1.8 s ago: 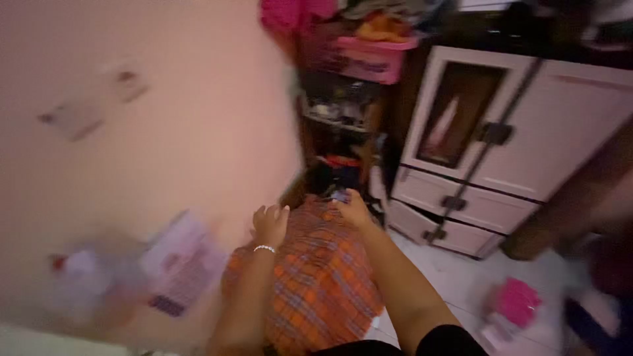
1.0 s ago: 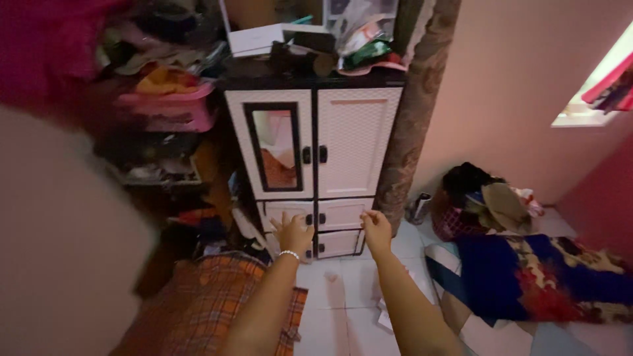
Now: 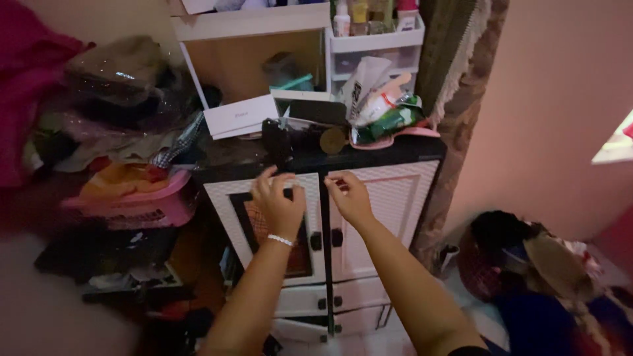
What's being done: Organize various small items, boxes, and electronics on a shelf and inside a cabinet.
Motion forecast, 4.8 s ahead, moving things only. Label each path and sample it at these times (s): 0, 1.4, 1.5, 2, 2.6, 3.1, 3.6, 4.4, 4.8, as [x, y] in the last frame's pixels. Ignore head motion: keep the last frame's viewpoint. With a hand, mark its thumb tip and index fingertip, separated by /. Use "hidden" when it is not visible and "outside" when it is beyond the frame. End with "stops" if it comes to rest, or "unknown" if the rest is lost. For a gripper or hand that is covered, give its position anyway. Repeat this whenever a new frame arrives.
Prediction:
black phone mount: [292, 140] [298, 145] [300, 144] [311, 125] [317, 88] [327, 63] [292, 53] outside outside
white iPhone box: [241, 116] [257, 124] [255, 124] [257, 125] [250, 120] stops
left hand: [296, 184]/[291, 178] [252, 149]/[258, 107] [250, 149]/[256, 107] [250, 148]/[255, 109] [303, 143]/[285, 88] [302, 123]/[289, 89] [264, 50]/[273, 38] [252, 6]/outside [259, 17]/outside
right hand: [327, 182]/[329, 179] [292, 146]/[281, 138] [297, 143]/[290, 136] [313, 112]/[310, 103] [335, 70]/[333, 59] [359, 48]/[351, 30] [314, 71]/[315, 54] outside outside

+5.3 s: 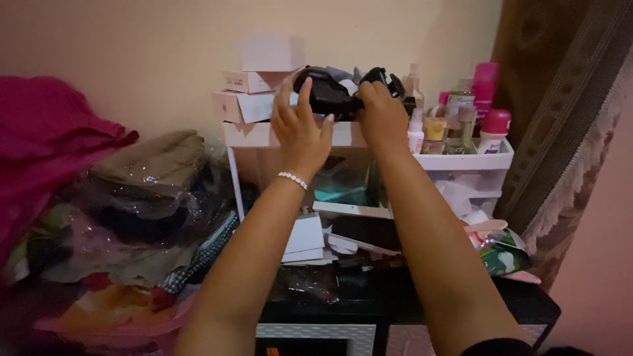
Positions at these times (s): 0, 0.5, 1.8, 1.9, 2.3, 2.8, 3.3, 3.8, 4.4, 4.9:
black phone mount: [344, 97] [349, 101] [375, 143] stops
white iPhone box: [302, 238] [302, 238] [295, 276] [295, 277] [298, 265] [286, 294] stops
slim white box: [350, 210] [350, 210] [337, 238] [339, 239] [350, 218] [351, 268] [382, 297] [385, 299] [354, 297] [354, 297]
black phone in white tray: [366, 233] [366, 233] [361, 266] [363, 267] [371, 249] [373, 290] [395, 317] [391, 317] [400, 330] [409, 343]
white plastic bag: [457, 196] [457, 196] [457, 196] [457, 196] [457, 196] [457, 196] [457, 196] [457, 196] [494, 297] [444, 278]
beige comb: [487, 226] [487, 226] [487, 226] [487, 226] [487, 226] [487, 226] [487, 226] [487, 226] [487, 226] [512, 338]
left hand: [331, 117]/[305, 80] [326, 130]/[304, 92] [311, 290]/[318, 244] [309, 292]/[318, 250] [318, 265]/[322, 236] [339, 295]/[343, 257] [355, 319]/[362, 279] [366, 323]/[360, 277] [458, 330]/[502, 312] [422, 289]/[440, 278]
right hand: [360, 107]/[362, 96] [359, 105]/[363, 102] [366, 290]/[351, 240] [368, 290]/[348, 240] [375, 273]/[360, 213] [379, 309]/[352, 258] [395, 332]/[378, 274] [378, 314]/[372, 289] [376, 333]/[365, 297] [419, 344]/[409, 328]

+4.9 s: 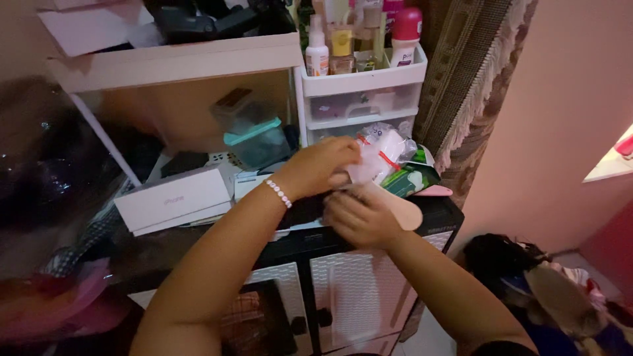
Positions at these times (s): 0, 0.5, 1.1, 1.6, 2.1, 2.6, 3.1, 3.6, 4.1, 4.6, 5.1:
white plastic bag: [358, 166] [337, 134] [293, 164] [318, 169] [344, 166] [331, 171] [336, 176] stops
beige comb: [394, 206] [400, 184] [372, 122] [366, 120] [421, 122] stops
plastic container with teal lid: [257, 144] [257, 144] [257, 144] [257, 144] [257, 144] [257, 144] [257, 144] [257, 144] [241, 128] [228, 133] [227, 135]
small clear plastic box: [238, 110] [238, 110] [238, 110] [238, 110] [238, 110] [238, 110] [238, 110] [238, 110] [230, 89] [218, 93] [217, 100]
left hand: [342, 179]/[358, 167] [323, 156]/[331, 143] [326, 189]/[346, 173] [340, 201]/[350, 177] [332, 203]/[331, 167] [308, 195]/[297, 161] [235, 144]/[225, 139] [253, 90]/[246, 83] [252, 98]/[266, 107] [244, 95]/[252, 103] [241, 108]/[262, 119]
right hand: [339, 225]/[331, 214] [366, 183]/[362, 165] [349, 149]/[345, 143] [353, 140]/[341, 124] [360, 126]/[345, 110] [339, 138]/[336, 118] [291, 127]/[293, 120] [288, 90]/[298, 97] [274, 100]/[292, 93] [272, 112]/[286, 96] [265, 129]/[276, 121]

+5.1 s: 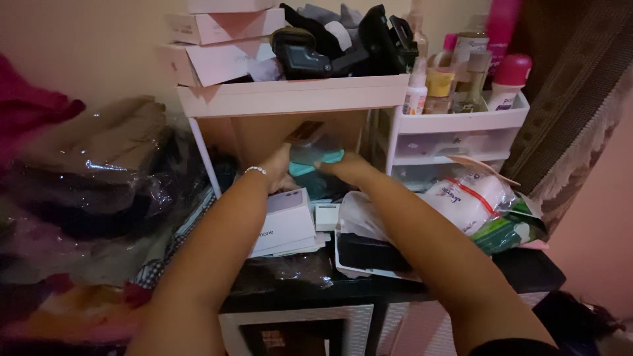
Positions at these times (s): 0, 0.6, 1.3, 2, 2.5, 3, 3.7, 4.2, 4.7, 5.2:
plastic container with teal lid: [318, 172] [331, 187] [423, 236] [532, 266] [478, 241] [448, 215] [448, 191] [443, 193] [421, 192] [458, 193]
small clear plastic box: [314, 141] [328, 154] [425, 193] [534, 214] [483, 192] [471, 176] [514, 150] [447, 152] [426, 150] [472, 151]
left hand: [294, 146]/[311, 157] [300, 131]/[309, 138] [304, 125]/[306, 138] [320, 140]/[310, 151] [324, 141]/[325, 147] [324, 144]/[317, 138] [329, 159]/[318, 142] [325, 160]/[323, 153] [328, 164]/[321, 150] [358, 184]/[321, 148]
right hand: [317, 166]/[324, 159] [329, 159]/[348, 158] [332, 164]/[353, 170] [356, 182]/[355, 179] [358, 185]/[370, 174] [339, 167]/[343, 124] [347, 159]/[347, 120] [368, 161]/[376, 142] [367, 154]/[368, 164] [378, 147]/[379, 123]

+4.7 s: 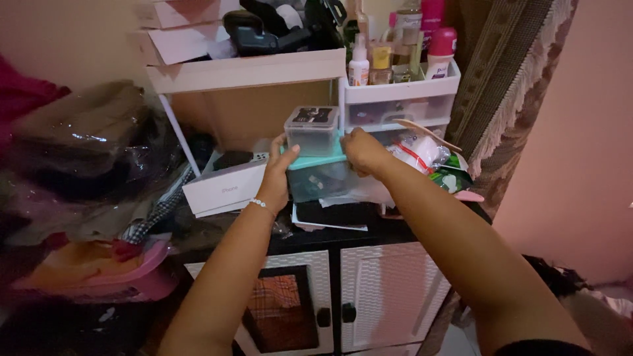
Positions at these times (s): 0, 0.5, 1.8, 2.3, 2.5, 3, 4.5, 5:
plastic container with teal lid: [318, 173] [319, 170] [299, 115] [271, 44] [255, 18] outside outside outside
small clear plastic box: [313, 130] [316, 126] [286, 48] outside outside outside outside outside
left hand: [294, 148]/[291, 135] [326, 169]/[292, 133] [307, 108]/[243, 52] [275, 43]/outside [260, 17]/outside outside outside outside
right hand: [343, 139]/[346, 149] [346, 130]/[350, 105] [290, 79]/[307, 8] outside outside outside outside outside

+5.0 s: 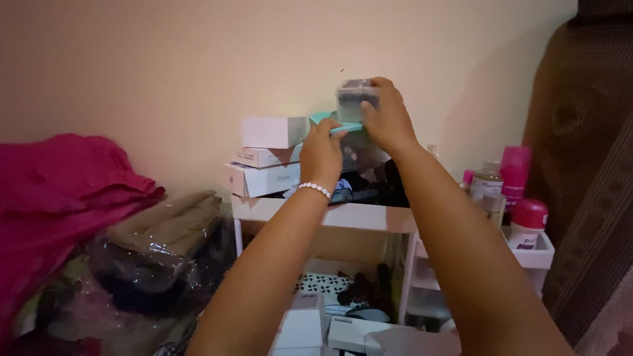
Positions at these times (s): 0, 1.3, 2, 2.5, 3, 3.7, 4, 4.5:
white iPhone box: [300, 322] [300, 322] [300, 322] [300, 322] [272, 323] [249, 334] [252, 332] [264, 338]
left hand: [344, 133]/[338, 129] [337, 131]/[324, 110] [345, 177]/[340, 167] [295, 286]/[291, 256] [299, 315]/[307, 289] [272, 355]/[300, 311] [275, 355]/[301, 311] [293, 323]/[287, 310]
right hand: [364, 104]/[377, 78] [371, 103]/[395, 71] [382, 156]/[409, 118] [331, 274]/[340, 255] [356, 343]/[337, 311] [324, 332]/[331, 310] [331, 318]/[332, 303] [337, 301]/[335, 295]

